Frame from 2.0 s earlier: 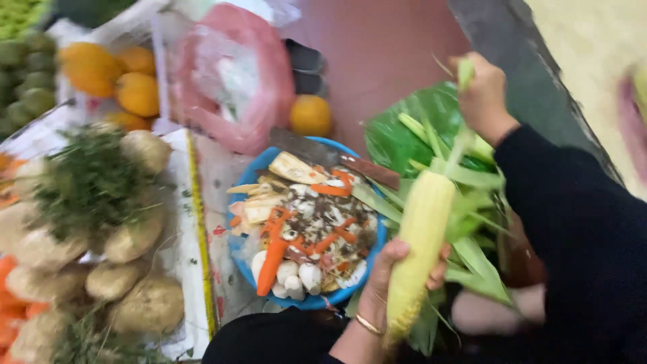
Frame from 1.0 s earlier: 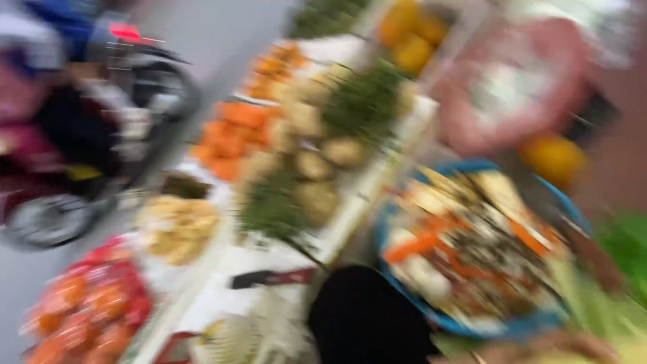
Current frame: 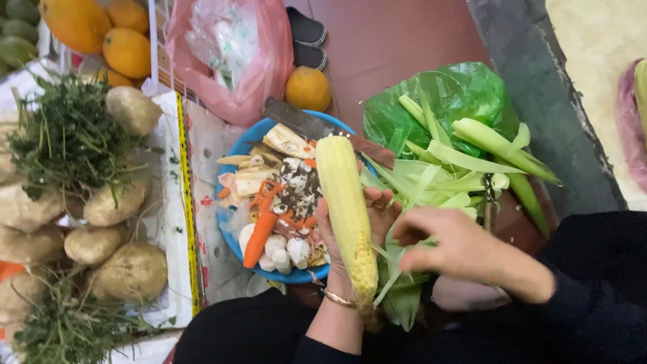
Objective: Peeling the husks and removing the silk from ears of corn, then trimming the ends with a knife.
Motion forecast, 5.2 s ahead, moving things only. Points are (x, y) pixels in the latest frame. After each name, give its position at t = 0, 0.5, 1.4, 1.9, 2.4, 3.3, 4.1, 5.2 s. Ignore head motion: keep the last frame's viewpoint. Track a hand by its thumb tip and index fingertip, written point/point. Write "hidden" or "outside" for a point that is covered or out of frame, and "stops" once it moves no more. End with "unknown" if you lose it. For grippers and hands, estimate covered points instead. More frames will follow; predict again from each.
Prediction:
ear of corn: (348, 217) (355, 230) (381, 239) (341, 181) (321, 171) (325, 177) (322, 191) (309, 196)
narrow knife with brown wooden handle: (489, 207) (489, 207) (489, 207) (488, 213) (487, 216) (461, 235) (405, 190) (401, 191)
strip of corn husk: (390, 280) (435, 132) (531, 111) hidden hidden hidden hidden hidden
left hand: (308, 199)/(366, 186) (328, 212)/(382, 176) (368, 228)/(402, 231) (326, 172)/(346, 167) (314, 165)/(312, 156) (303, 177)/(316, 158) (306, 184)/(317, 173) (294, 200)/(303, 183)
right hand: (395, 269)/(396, 240) (483, 103)/(477, 127) (508, 63)/(497, 68) (430, 203)/(416, 202) (486, 209)/(503, 193) (470, 234)/(451, 184) (400, 186)/(395, 153) (404, 184)/(377, 152)

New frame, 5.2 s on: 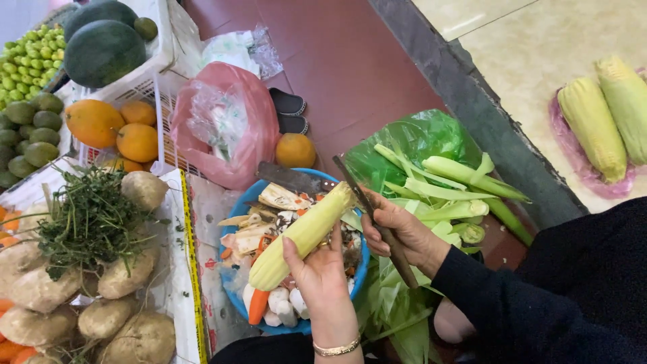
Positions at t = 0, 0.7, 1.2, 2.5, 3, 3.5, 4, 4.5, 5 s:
ear of corn: (301, 236) (297, 234) (295, 227) outside outside outside outside hidden hidden
narrow knife with brown wooden handle: (374, 220) (428, 243) (427, 238) (427, 238) (427, 238) (427, 238) (427, 238) (427, 238) (417, 222)
left hand: (288, 239)/(296, 226) (280, 239)/(287, 224) (279, 228)/(285, 215) (416, 234)/(404, 210) (384, 249)/(375, 229) (390, 248)/(383, 236) (395, 224)/(384, 210) (349, 215)/(336, 200) (335, 211)/(327, 194)
right hand: (377, 215)/(354, 192) (411, 232)/(418, 192) (433, 201)/(427, 161) outside outside outside (622, 60)/(612, 45) (424, 250)/(449, 242) (431, 233)/(431, 235)

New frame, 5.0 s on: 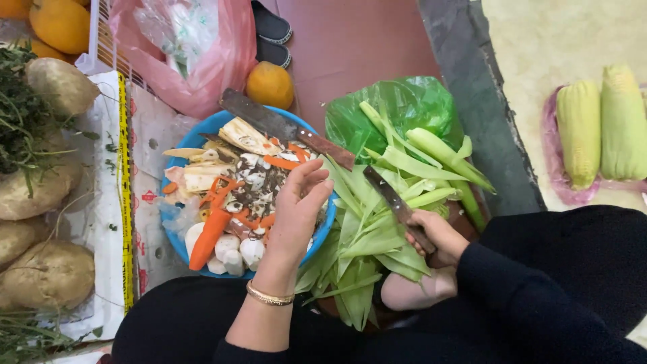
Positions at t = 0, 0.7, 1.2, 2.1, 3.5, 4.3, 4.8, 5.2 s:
narrow knife with brown wooden handle: (398, 208) (344, 219) (345, 224) (331, 200) (326, 206) (336, 202) (350, 209) (361, 215)
left hand: (332, 185)/(321, 162) (244, 177)/(239, 163) (252, 175)/(251, 161) (254, 174)/(253, 159) (364, 214)/(360, 207) (358, 225)/(355, 225) (363, 233)/(368, 230) (370, 241)/(379, 236)
right hand: (409, 221)/(407, 222) (361, 228)/(363, 229) (362, 237)/(367, 237) (354, 225)/(339, 201) (367, 247)/(361, 191) (407, 217)/(381, 204) (403, 188)/(390, 162) (405, 166)/(374, 142)

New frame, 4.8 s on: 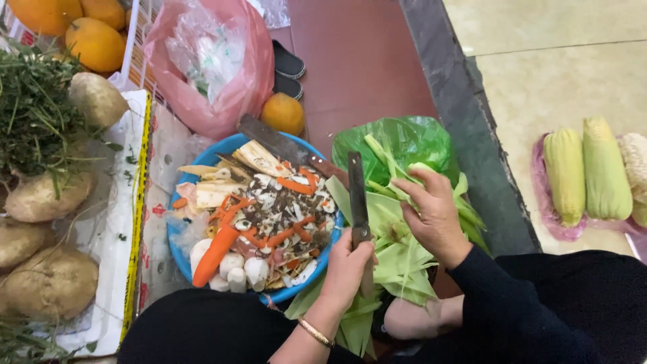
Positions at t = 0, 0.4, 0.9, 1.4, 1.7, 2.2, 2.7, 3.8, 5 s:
narrow knife with brown wooden handle: (360, 220) (374, 222) (338, 208) (310, 218) (274, 241) (335, 250) (320, 236) stops
peeled carrot: (214, 257) (214, 257) (214, 257) (214, 257) (214, 257) (202, 239) (177, 223) (207, 212) (207, 212)
large peeled white taro: (201, 254) (201, 254) (201, 254) (201, 254) (201, 254) hidden hidden (198, 251) (188, 281)
small peeled white taro: (231, 264) (231, 264) (231, 264) (231, 264) (231, 264) (231, 264) (231, 264) (231, 264) (238, 252)
left hand: (368, 246)/(372, 244) (375, 253)/(383, 249) (360, 238)/(353, 229) (365, 238)/(338, 210) (346, 255)/(348, 234) (209, 251)/(193, 243) (193, 232)/(179, 234) (197, 250)/(189, 247) (161, 275)/(190, 259)
right hand: (405, 205)/(395, 180) (407, 185)/(380, 162) (438, 208)/(447, 209) (404, 223)/(399, 197) (362, 250)/(350, 245) (360, 258)/(360, 258) (392, 235)/(393, 228) (369, 246)/(367, 237) (254, 266)/(246, 267)

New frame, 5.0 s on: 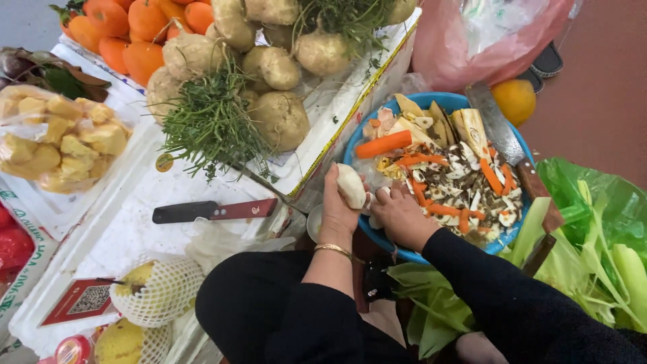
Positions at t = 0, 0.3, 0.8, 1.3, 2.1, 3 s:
large peeled white taro: (350, 186) (355, 188) (349, 178) (326, 174) (401, 176) (549, 236)
small peeled white taro: (383, 195) (391, 204) (371, 161) (343, 153) (424, 165) (577, 237)
round peeled white taro: (383, 196) (383, 196) (383, 196) (368, 204) (493, 177) (636, 303)
left hand: (332, 164)/(351, 169) (328, 166)/(357, 165) (314, 157)/(348, 142) (291, 162)/(318, 131) (375, 146)/(413, 140) (566, 196)/(577, 210)
right hand: (386, 216)/(379, 211) (399, 217)/(401, 201) (415, 155)/(417, 146) (380, 203)/(381, 196) (509, 173)/(478, 156) (598, 265)/(603, 228)

